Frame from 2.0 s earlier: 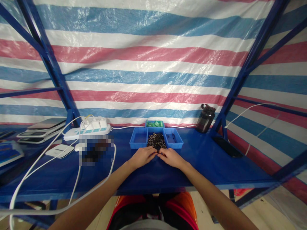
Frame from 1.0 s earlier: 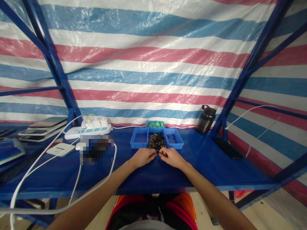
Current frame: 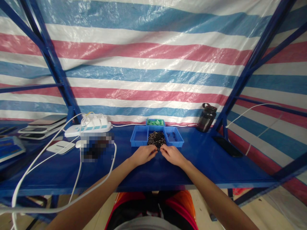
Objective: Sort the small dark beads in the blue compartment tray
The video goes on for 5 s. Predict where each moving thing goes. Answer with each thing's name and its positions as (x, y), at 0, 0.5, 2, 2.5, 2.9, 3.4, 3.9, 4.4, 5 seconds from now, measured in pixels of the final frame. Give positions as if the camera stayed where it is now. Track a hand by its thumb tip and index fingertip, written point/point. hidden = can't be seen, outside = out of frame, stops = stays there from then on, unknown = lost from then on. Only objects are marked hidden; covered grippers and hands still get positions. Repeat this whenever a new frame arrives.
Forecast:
small bunch of dark beads: (161, 148) (160, 150) (169, 136) stops
left hand: (157, 152)/(157, 153) (157, 154)/(156, 156) (156, 151)/(152, 153) (152, 150)/(151, 148) (152, 151)/(153, 147) (154, 151)/(156, 149) (154, 153)/(155, 152) stops
right hand: (162, 150)/(161, 152) (161, 152)/(160, 151) (174, 143)/(168, 138) (172, 142)/(170, 141) (167, 145)/(164, 144) (162, 154)/(160, 155) stops

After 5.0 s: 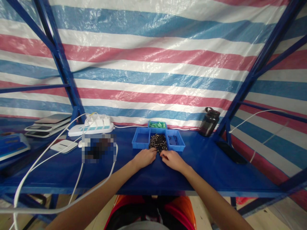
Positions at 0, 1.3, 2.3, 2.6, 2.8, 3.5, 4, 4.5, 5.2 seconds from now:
few small dark beads: hidden hidden (157, 156) (151, 159) (152, 157) (157, 155) (145, 144) (142, 138) (142, 138)
left hand: (156, 155)/(156, 155) (156, 156)/(158, 153) (158, 159)/(158, 159) (153, 163)/(154, 160) (154, 160)/(154, 159) (157, 158)/(157, 156) (149, 145)/(149, 145) (154, 156)/(151, 157) (151, 152)/(148, 154)

